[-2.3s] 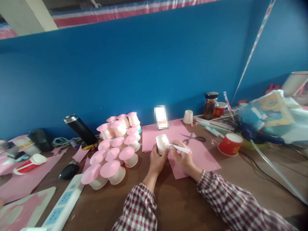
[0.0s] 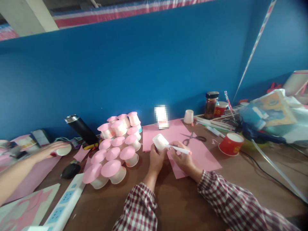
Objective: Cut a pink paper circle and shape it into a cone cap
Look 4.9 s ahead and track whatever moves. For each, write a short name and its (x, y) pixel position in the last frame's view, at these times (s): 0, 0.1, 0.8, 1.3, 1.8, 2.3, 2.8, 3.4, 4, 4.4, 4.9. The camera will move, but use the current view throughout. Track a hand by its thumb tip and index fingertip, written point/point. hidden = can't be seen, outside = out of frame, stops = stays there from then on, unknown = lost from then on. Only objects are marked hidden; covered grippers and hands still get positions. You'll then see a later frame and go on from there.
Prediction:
left hand: (166, 148)/(160, 143) (166, 148)/(161, 143) (168, 148)/(162, 144) (168, 148)/(163, 144) (169, 148)/(163, 144) (168, 148)/(163, 144) (164, 146)/(159, 142) (163, 146)/(151, 138) (157, 145)/(155, 140) (160, 145)/(153, 139) (163, 145)/(163, 142)

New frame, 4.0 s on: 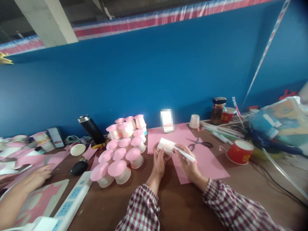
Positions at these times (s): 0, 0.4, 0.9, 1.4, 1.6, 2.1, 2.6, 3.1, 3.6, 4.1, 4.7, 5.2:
left hand: (162, 147)/(160, 143) (166, 148)/(159, 142) (168, 149)/(168, 145) (170, 150)/(166, 144) (170, 149)/(166, 144) stops

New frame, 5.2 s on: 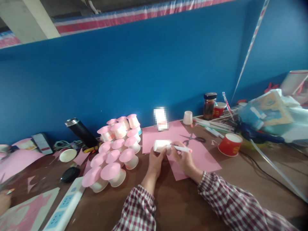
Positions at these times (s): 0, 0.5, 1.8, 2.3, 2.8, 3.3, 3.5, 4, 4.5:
white paper cup: (162, 146) (161, 145) (156, 144) (156, 145) (156, 146) (158, 148) (158, 148) stops
white marker pen with red end: (181, 148) (183, 147) (174, 154) stops
left hand: (165, 149)/(161, 144) (162, 148)/(159, 144) (162, 152)/(151, 142) (162, 152)/(153, 144) (161, 152)/(152, 144) (163, 157)/(153, 142) (160, 159)/(153, 143) (166, 156)/(155, 145) (164, 155)/(157, 144)
right hand: (172, 147)/(170, 146) (179, 143)/(175, 137) (170, 151)/(167, 145) (170, 152)/(167, 146) (170, 152)/(167, 146) (172, 153)/(168, 145) (172, 153)/(168, 145) (169, 153)/(167, 146) (167, 154)/(166, 145)

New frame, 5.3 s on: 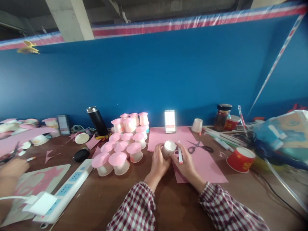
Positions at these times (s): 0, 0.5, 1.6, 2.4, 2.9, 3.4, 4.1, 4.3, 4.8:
white paper cup: (168, 149) (169, 149) (172, 149) (173, 150) (173, 150) (165, 143) stops
left hand: (170, 154)/(165, 145) (172, 154)/(166, 146) (173, 160)/(169, 143) (176, 163)/(172, 146) (176, 161)/(172, 147) (166, 150)/(166, 143) (165, 150)/(168, 144) (165, 150)/(168, 145) (163, 148)/(166, 144)
right hand: (172, 154)/(175, 143) (172, 154)/(174, 145) (174, 152)/(177, 143) (176, 151)/(180, 142) (175, 151)/(179, 142) (177, 151)/(180, 142) (178, 149)/(178, 142) (176, 150)/(176, 143) (175, 151)/(175, 145)

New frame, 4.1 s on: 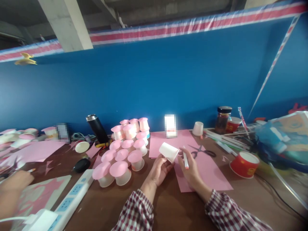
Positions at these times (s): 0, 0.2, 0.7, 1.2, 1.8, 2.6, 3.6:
white marker pen with red end: (185, 160) (184, 161) (183, 162) (182, 162) stops
right hand: (180, 157)/(180, 149) (178, 157)/(178, 150) (177, 158)/(177, 152) (176, 160)/(176, 152) (176, 161)/(175, 153) stops

